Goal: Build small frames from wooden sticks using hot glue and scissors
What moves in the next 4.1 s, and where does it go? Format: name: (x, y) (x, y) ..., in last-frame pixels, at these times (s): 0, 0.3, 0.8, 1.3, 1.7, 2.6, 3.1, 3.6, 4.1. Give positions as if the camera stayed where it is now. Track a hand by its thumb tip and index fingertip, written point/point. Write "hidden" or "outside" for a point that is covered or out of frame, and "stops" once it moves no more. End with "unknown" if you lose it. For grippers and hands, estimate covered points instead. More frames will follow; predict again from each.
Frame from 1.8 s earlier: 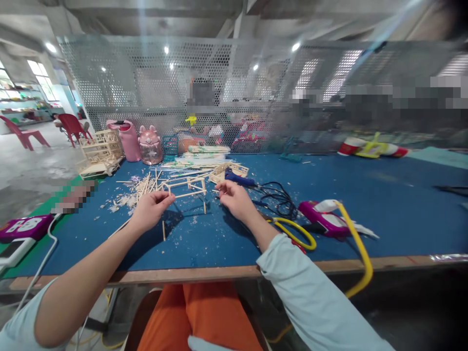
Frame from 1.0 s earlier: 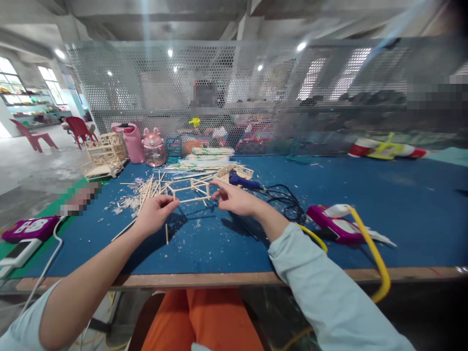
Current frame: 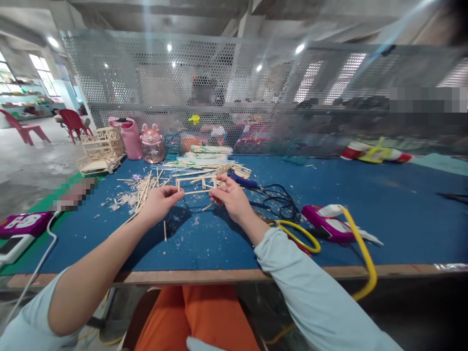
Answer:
small wooden stick frame: (196, 184) (194, 185) (188, 180) (188, 180) (185, 174) (193, 181) (191, 186) stops
short wooden stick: (207, 207) (207, 207) (197, 207) (199, 205) (243, 170) hidden hidden hidden hidden
left hand: (186, 193)/(184, 194) (186, 192)/(183, 189) (180, 184)/(176, 187) (182, 186)/(178, 189) (174, 179)/(171, 181) (184, 188)/(181, 188) (186, 188)/(184, 189) (182, 188)/(181, 191) (184, 188)/(181, 193)
right hand: (209, 189)/(215, 179) (206, 191)/(212, 181) (209, 198)/(208, 193) (198, 194)/(198, 185) (241, 174)/(243, 167) (218, 190)/(218, 175) (207, 193)/(203, 192) stops

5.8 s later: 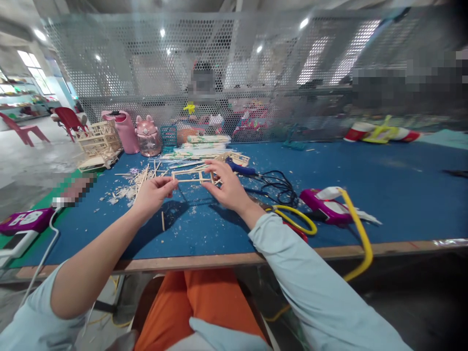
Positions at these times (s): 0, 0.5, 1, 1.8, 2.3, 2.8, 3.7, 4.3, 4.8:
small wooden stick frame: (188, 176) (190, 175) (192, 177) (194, 181) (189, 184) (205, 182) (189, 176) (187, 176) (186, 167)
short wooden stick: hidden hidden hidden (195, 198) (198, 199) (200, 200) (213, 180) (208, 184) (229, 168)
left hand: (184, 180)/(178, 187) (181, 178)/(176, 186) (185, 188)/(180, 190) (186, 193)/(177, 194) (204, 201)/(187, 176) (193, 183)/(193, 177) (188, 172)/(185, 177) (183, 180)/(180, 181) (180, 174)/(173, 174)
right hand: (204, 182)/(206, 175) (209, 174)/(215, 175) (206, 179)/(212, 173) (201, 186)/(207, 168) (199, 190)/(202, 174) (210, 179)/(215, 169) (224, 166)/(233, 159) (208, 178)/(210, 182) (203, 178)/(201, 166)

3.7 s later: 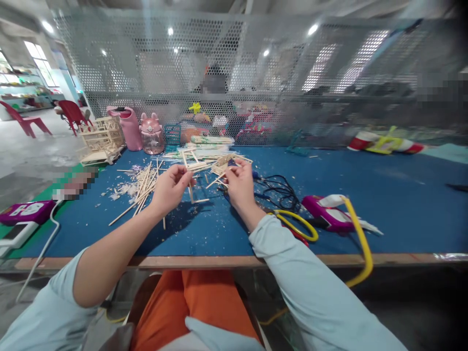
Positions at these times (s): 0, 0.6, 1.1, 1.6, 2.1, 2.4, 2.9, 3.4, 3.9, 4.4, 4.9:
small wooden stick frame: (193, 175) (191, 175) (191, 165) (181, 164) (191, 178) stops
short wooden stick: (216, 180) (211, 184) (233, 170) (258, 154) (230, 163) (205, 192) (195, 192) stops
left hand: (192, 171)/(189, 175) (186, 179)/(184, 179) (185, 173)/(178, 172) (180, 166)/(171, 167) (187, 184)/(185, 184) (188, 187)/(189, 185) (189, 190)/(190, 188) (188, 190)/(190, 188) (191, 173)/(193, 179) stops
right hand: (228, 167)/(237, 160) (211, 178)/(213, 182) (205, 178)/(204, 166) (236, 152)/(238, 162) (220, 163)/(225, 165) (199, 181)/(198, 189) (194, 185)/(193, 192) (191, 186)/(193, 194) stops

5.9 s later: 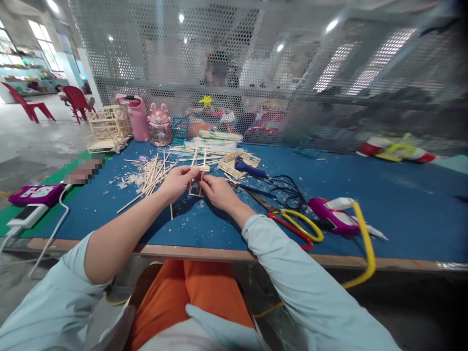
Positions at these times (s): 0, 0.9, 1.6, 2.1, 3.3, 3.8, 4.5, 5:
small wooden stick frame: (198, 171) (199, 171) (197, 170) (215, 180) (204, 177) (205, 177) (207, 168) (205, 168)
left hand: (202, 167)/(201, 175) (203, 168)/(201, 176) (194, 174)/(196, 179) (201, 186)/(205, 189) (183, 196)/(185, 189) (187, 196)/(184, 195) (192, 174)/(190, 177) (192, 172)/(188, 173)
right hand: (199, 182)/(196, 188) (200, 190)/(197, 194) (218, 186)/(210, 180) (239, 165)/(231, 166) (230, 179)/(223, 172) (226, 174)/(223, 178) (229, 167)/(227, 161) (222, 176)/(222, 161)

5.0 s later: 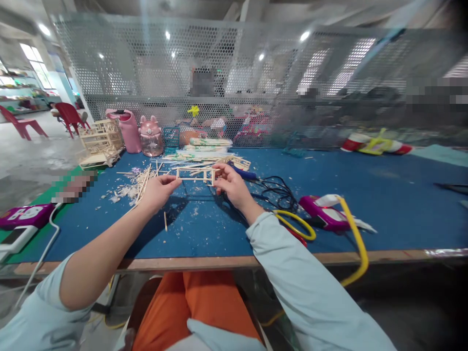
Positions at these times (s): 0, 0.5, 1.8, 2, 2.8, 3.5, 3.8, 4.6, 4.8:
blue hot glue gun: (245, 175) (245, 175) (245, 175) (245, 175) (245, 175) (245, 175) (245, 175) (235, 170) (234, 170)
left hand: (183, 180)/(180, 182) (185, 181)/(180, 183) (179, 177)/(180, 182) (181, 179)/(181, 183) (182, 177)/(180, 177) (177, 196)/(177, 197) (178, 194)/(178, 195) (182, 189)/(182, 191) (184, 189)/(184, 190)
right hand: (213, 182)/(212, 168) (208, 180)/(207, 172) (206, 183)/(206, 173) (207, 184)/(207, 173) (210, 181)/(212, 166) (207, 192)/(203, 180) (207, 192)/(204, 180) (234, 168)/(234, 163) (233, 178)/(235, 172)

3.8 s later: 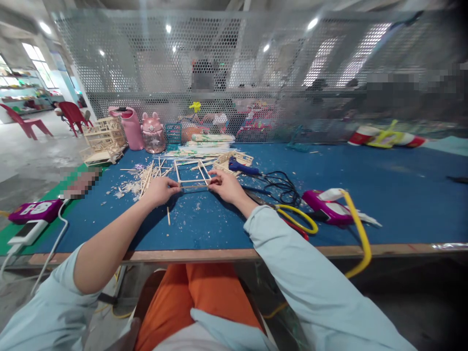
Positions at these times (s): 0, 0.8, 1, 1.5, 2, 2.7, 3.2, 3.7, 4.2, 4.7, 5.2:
small wooden stick frame: (193, 175) (196, 173) (196, 173) (195, 172) (196, 173) (195, 173) (195, 173) (190, 170) (190, 167) (201, 187) (198, 196)
blue hot glue gun: (244, 168) (237, 166) (238, 166) (240, 162) (239, 175) (234, 174) (234, 173) (238, 172) (250, 164) (264, 185) (216, 195)
left hand: (180, 189)/(181, 191) (184, 185)/(185, 186) (186, 184)/(186, 186) (185, 180)/(185, 182) (186, 181)/(185, 183) (186, 180)/(185, 183) (186, 180)/(185, 182) (185, 174)/(183, 177) (181, 165)/(180, 170) (194, 172)/(193, 171) (184, 167)/(187, 170)
right hand: (209, 188)/(206, 176) (236, 163)/(236, 159) (236, 173)/(237, 168) (236, 166)/(239, 167) (245, 182)/(241, 176) (239, 181)/(237, 174) (238, 180)/(237, 173) (241, 181)/(241, 174) (250, 171)/(244, 177) (268, 189)/(262, 199) (221, 200)/(221, 205)

